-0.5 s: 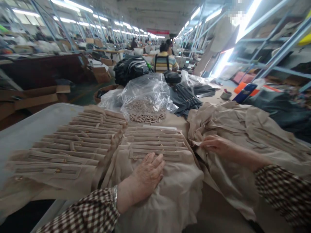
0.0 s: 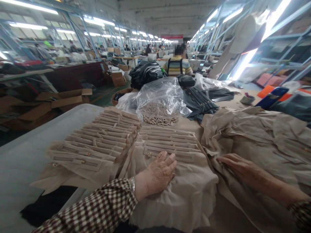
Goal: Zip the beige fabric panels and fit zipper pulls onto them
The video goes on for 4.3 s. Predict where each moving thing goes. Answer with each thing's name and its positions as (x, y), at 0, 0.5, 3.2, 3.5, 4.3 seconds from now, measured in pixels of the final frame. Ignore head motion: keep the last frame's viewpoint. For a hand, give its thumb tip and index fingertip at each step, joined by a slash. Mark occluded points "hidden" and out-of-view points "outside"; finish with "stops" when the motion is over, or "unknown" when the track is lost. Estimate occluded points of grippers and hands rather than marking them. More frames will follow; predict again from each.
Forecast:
beige zippered fabric panel: (243, 188) hidden hidden (163, 201) (190, 180)
left hand: (175, 174)/(177, 163) (173, 173)/(176, 163) (159, 215)/(153, 220) (155, 159)/(148, 161) (165, 175)/(172, 164)

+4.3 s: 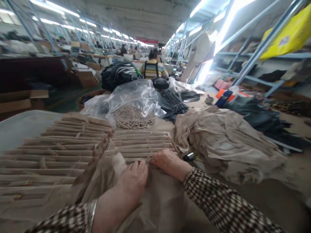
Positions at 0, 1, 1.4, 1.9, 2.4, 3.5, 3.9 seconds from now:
beige zippered fabric panel: (153, 191) (155, 217) (155, 217) (155, 217) (155, 217) hidden hidden
beige zippered fabric panel: (197, 126) (192, 127) (202, 119) (177, 119) (176, 151) (158, 193) (160, 180)
left hand: (141, 184)/(148, 169) (139, 222)/(150, 177) (191, 164)/(181, 134) (174, 134)/(163, 134) (174, 129)/(173, 137) (177, 140)/(180, 152) (173, 131)/(173, 142)
right hand: (152, 161)/(157, 163) (187, 129)/(185, 132) (212, 98)/(206, 102) (184, 115)/(191, 122) (178, 129)/(172, 131) (178, 147)/(164, 138) (184, 148)/(175, 143)

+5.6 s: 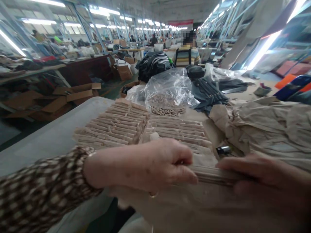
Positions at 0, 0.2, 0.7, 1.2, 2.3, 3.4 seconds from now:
beige zippered fabric panel: (204, 204) (186, 190) (172, 183) (181, 174) (182, 169) (182, 169)
beige zippered fabric panel: hidden hidden hidden (293, 120) (293, 120) (286, 108)
left hand: (191, 174)/(180, 177) (173, 156)/(166, 158) (166, 146)/(162, 146) (169, 174)/(177, 158) (177, 171)/(182, 153) (183, 144)/(190, 133)
right hand: (228, 179)/(228, 176) (197, 166)/(202, 172) (190, 153)/(194, 155) (183, 163)/(179, 152) (242, 159)/(231, 154) outside

